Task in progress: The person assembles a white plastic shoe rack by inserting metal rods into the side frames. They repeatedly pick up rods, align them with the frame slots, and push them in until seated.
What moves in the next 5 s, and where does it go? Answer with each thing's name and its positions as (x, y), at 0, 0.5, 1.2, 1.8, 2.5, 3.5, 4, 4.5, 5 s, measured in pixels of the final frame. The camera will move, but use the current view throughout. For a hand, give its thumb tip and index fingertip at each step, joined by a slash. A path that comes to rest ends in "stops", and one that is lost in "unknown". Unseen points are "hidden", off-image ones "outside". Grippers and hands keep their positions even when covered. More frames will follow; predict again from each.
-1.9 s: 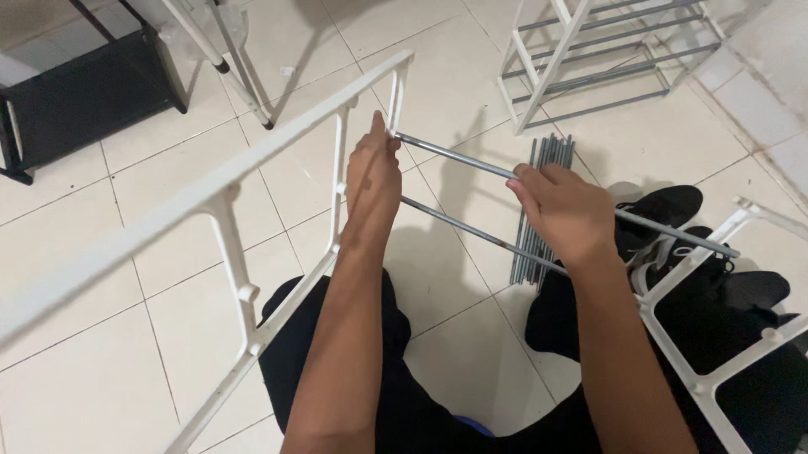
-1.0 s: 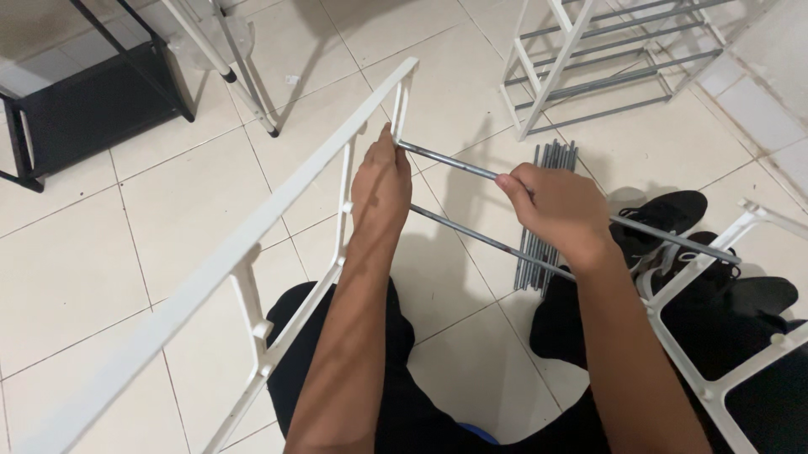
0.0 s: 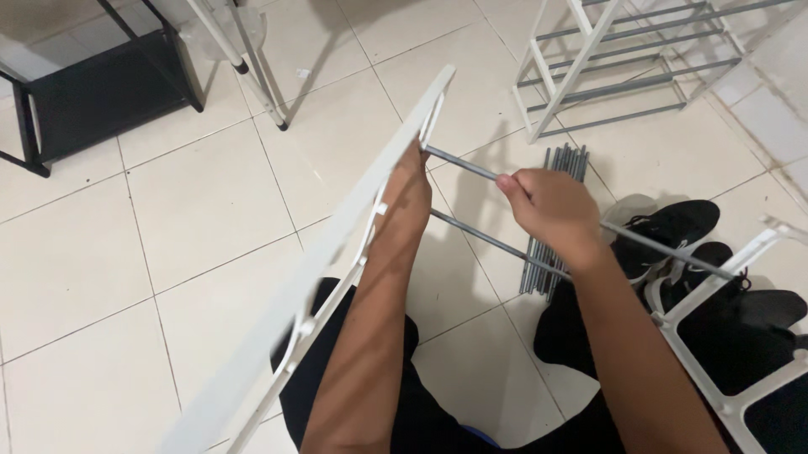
white plastic side frame: (300, 309) (271, 285) (292, 295) (302, 317) (297, 313) (294, 317) (280, 319) (276, 320) (298, 312)
gray metal rod: (571, 209) (570, 214) (565, 223) (568, 219) (572, 226) (564, 219) (566, 230) (562, 226) (571, 219)
left hand: (412, 143)/(416, 126) (411, 157)/(411, 137) (418, 155)/(418, 141) (419, 155)/(416, 145) (420, 168)/(413, 138) (414, 167)/(415, 134) (412, 168)/(412, 142) (411, 168)/(413, 139) (414, 160)/(414, 131)
right hand: (501, 180)/(521, 204) (480, 175)/(497, 189) (473, 173)/(478, 195) (463, 180)/(477, 175) (440, 170)/(460, 173) (443, 169)/(456, 169) (433, 156)/(445, 181) (431, 152)/(446, 182) (442, 163)/(462, 173)

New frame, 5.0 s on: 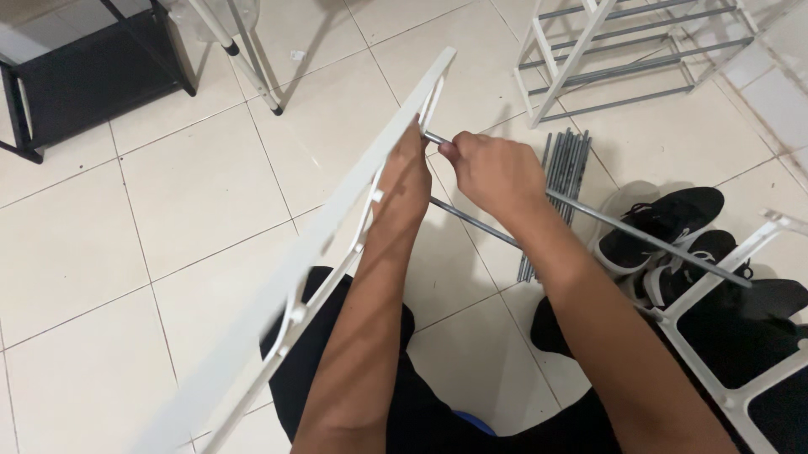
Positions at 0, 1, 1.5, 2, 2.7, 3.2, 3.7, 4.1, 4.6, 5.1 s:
white plastic side frame: (294, 296) (238, 304) (243, 310) (247, 309) (213, 304) (237, 305) (257, 264) (281, 251) (295, 270) (332, 208)
white plastic side frame: (787, 357) outside (787, 324) (767, 338) (804, 327) (807, 323) outside outside outside outside
gray metal rod: (577, 206) (564, 157) (552, 162) (551, 180) (579, 160) (583, 163) (573, 177) (550, 179) (544, 183) (545, 171)
gray metal rod: (511, 241) (512, 238) (502, 236) (490, 238) (496, 226) (502, 229) (515, 241) (513, 241) (524, 236) (529, 229)
left hand: (415, 142)/(416, 111) (408, 132)/(404, 108) (395, 138)/(391, 111) (389, 136)/(394, 106) (384, 133)/(391, 109) (397, 142)/(391, 120) (412, 144)/(404, 122) (422, 143)/(413, 116) (449, 171)/(388, 127) (638, 219)/(665, 178)
right hand: (445, 146)/(465, 156) (658, 222)/(667, 226) (660, 231)/(692, 230) (535, 184)/(553, 181) (546, 161)/(566, 158) (541, 161)/(560, 158) (630, 192)/(658, 191) (673, 254)/(699, 262) (721, 228)/(703, 225) (720, 214)/(724, 191)

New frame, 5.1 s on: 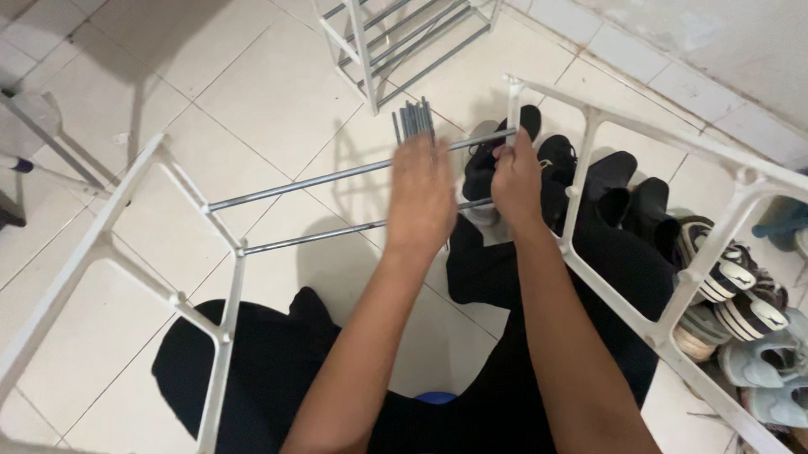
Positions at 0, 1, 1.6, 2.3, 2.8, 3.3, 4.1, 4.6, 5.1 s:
white plastic side frame: (164, 300) (185, 264) (208, 230) (213, 220) (215, 215) (216, 215) (227, 210) (227, 194) (231, 187)
white plastic side frame: (701, 267) (708, 311) (699, 323) (692, 326) (694, 323) (693, 333) (682, 348) (689, 311) (715, 256)
gray metal rod: (364, 169) (379, 179) (396, 176) (400, 173) (403, 173) (405, 169) (412, 168) (414, 171) (416, 175)
gray metal rod: (376, 224) (383, 225) (399, 223) (405, 218) (406, 219) (406, 217) (415, 214) (413, 222) (412, 228)
left hand: (444, 181)/(441, 139) (510, 169)/(514, 162) (528, 183)/(528, 177) (532, 182)/(524, 181) (527, 180)/(532, 172) (540, 173)/(534, 171) (515, 178)/(487, 175) (504, 174)/(464, 180) (502, 176)/(465, 182)
right hand: (508, 145)/(505, 125) (530, 169)/(536, 146) (546, 187)/(555, 161) (552, 182)/(561, 155) (550, 177)/(554, 161) (554, 174)/(556, 160) (544, 164)/(551, 169) (533, 161)/(552, 170) (530, 164)/(550, 173)

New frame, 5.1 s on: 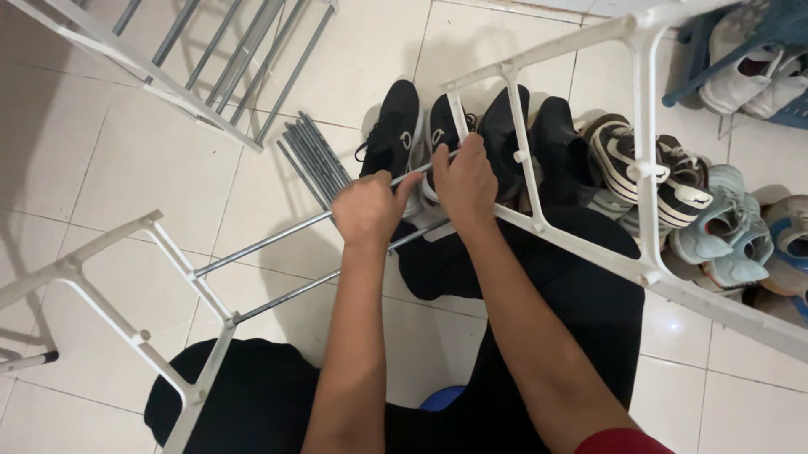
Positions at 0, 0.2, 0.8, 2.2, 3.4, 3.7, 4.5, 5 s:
white plastic side frame: (133, 334) (129, 338) (130, 348) (91, 426) (51, 435) outside outside outside
white plastic side frame: (645, 170) (643, 170) (604, 155) (615, 135) (512, 65) (384, 93) (238, 190) (218, 201)
gray metal rod: (331, 213) (331, 212) (325, 219) (351, 208) (337, 214) (284, 249) (254, 298) (262, 309)
gray metal rod: (353, 266) (353, 266) (353, 270) (369, 258) (365, 261) (328, 285) (303, 318) (308, 328)
left hand: (418, 175)/(384, 195) (420, 175)/(385, 195) (412, 180)/(380, 199) (250, 238)/(223, 247) (235, 269)/(186, 295) (196, 311)/(128, 356) (187, 358)/(125, 416) (203, 370)/(159, 420)
right hand: (440, 148)/(463, 147) (442, 147)/(462, 147) (421, 163)/(462, 135) (447, 157)/(477, 162) (395, 175)/(436, 129) (333, 204)/(343, 174) (274, 261)/(275, 229) (273, 274)/(269, 240)

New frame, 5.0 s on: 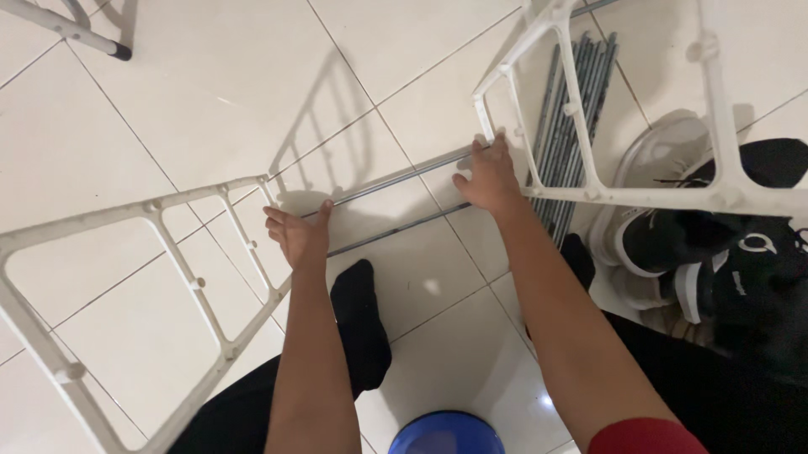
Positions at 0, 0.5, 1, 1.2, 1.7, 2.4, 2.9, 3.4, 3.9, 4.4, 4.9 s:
white plastic side frame: (189, 284) (183, 245) (183, 245) (183, 245) (183, 245) (183, 245) (183, 245) (183, 245) (173, 238) (171, 248) (248, 209)
white plastic side frame: (593, 107) (636, 87) (636, 87) (636, 87) (636, 87) (636, 87) (636, 87) (636, 87) (618, 56) (621, 60) (663, 101)
gray metal rod: (391, 182) (390, 174) (390, 174) (390, 174) (390, 174) (390, 174) (390, 174) (390, 174) (403, 174) (411, 170) (412, 181)
gray metal rod: (404, 227) (403, 211) (403, 211) (403, 211) (403, 211) (403, 211) (403, 211) (403, 211) (412, 209) (423, 209) (424, 221)
gray metal rod: hidden hidden hidden hidden (565, 148) (699, 129) (454, 250) (480, 252) (486, 179) (512, 174) (513, 197)
gray metal rod: hidden (537, 131) (528, 142) (526, 146) (531, 170) stops
left hand: (331, 206)/(264, 213) (403, 216)/(393, 198) (454, 234)/(453, 216) (462, 240)/(461, 224) (466, 244)/(464, 226) (576, 238)/(600, 193) (361, 210)/(337, 206) (361, 231)/(332, 249) (332, 233)/(298, 216) (331, 227)/(292, 212) (288, 220)/(264, 182)
right hand: (455, 177)/(478, 139) (503, 222)/(515, 223) (523, 227)/(528, 228) (521, 231)/(522, 235) (520, 242)/(530, 243) (620, 241)/(640, 220) (601, 265)/(618, 274) (480, 273)/(507, 260) (462, 185)/(484, 169) (487, 181)/(512, 167) (490, 207)/(516, 191)

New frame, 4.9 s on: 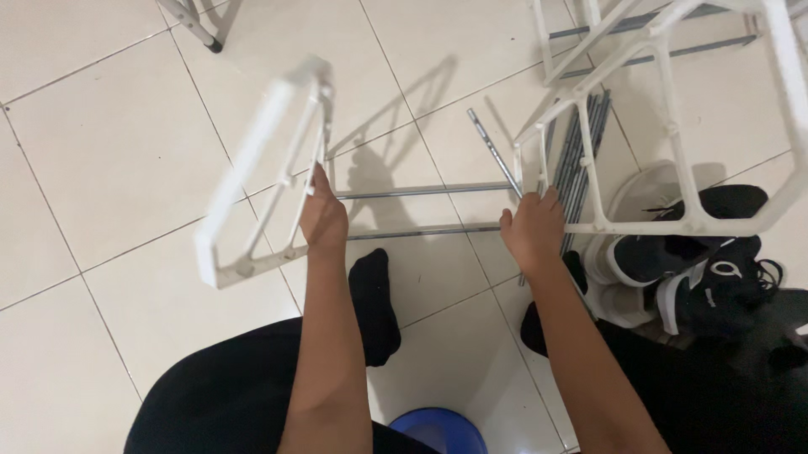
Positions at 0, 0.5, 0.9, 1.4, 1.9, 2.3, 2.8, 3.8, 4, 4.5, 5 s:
white plastic side frame: (284, 183) (190, 191) (157, 240) (165, 299) (238, 314) (233, 365) (243, 390) (275, 373) (275, 374) (274, 373) (267, 368)
white plastic side frame: (669, 132) (631, 160) (630, 174) (660, 225) (701, 291) (802, 386) outside outside outside outside (775, 446)
gray metal rod: (429, 190) (429, 188) (431, 205) (435, 210) (468, 198) (500, 204) (510, 215) (524, 230) stops
gray metal rod: (433, 231) (429, 233) (434, 250) (432, 257) (460, 246) (480, 249) (477, 253) (488, 266) stops
gray metal rod: (528, 206) (464, 194) (459, 202) (459, 207) (509, 222) (553, 237) (524, 270) (584, 249) (579, 248) (580, 249) (576, 241)
left hand: (321, 196)/(307, 158) (356, 203)/(345, 177) (335, 199)/(311, 188) (317, 178)/(324, 187) (321, 175)/(334, 186) (333, 196)/(351, 212) (346, 192)/(326, 166) (365, 196)/(351, 174) (365, 192)/(348, 176) (364, 193)/(354, 179) (368, 191)/(355, 171)
right hand: (506, 212)/(531, 201) (445, 197)/(453, 182) (446, 197)/(449, 199) (456, 208)/(454, 202) (498, 214)/(506, 217) (509, 241)/(550, 253) (478, 273)/(517, 277) (508, 238)/(492, 209) (504, 239)/(487, 212) (470, 230)/(483, 214) (467, 218)/(479, 211)

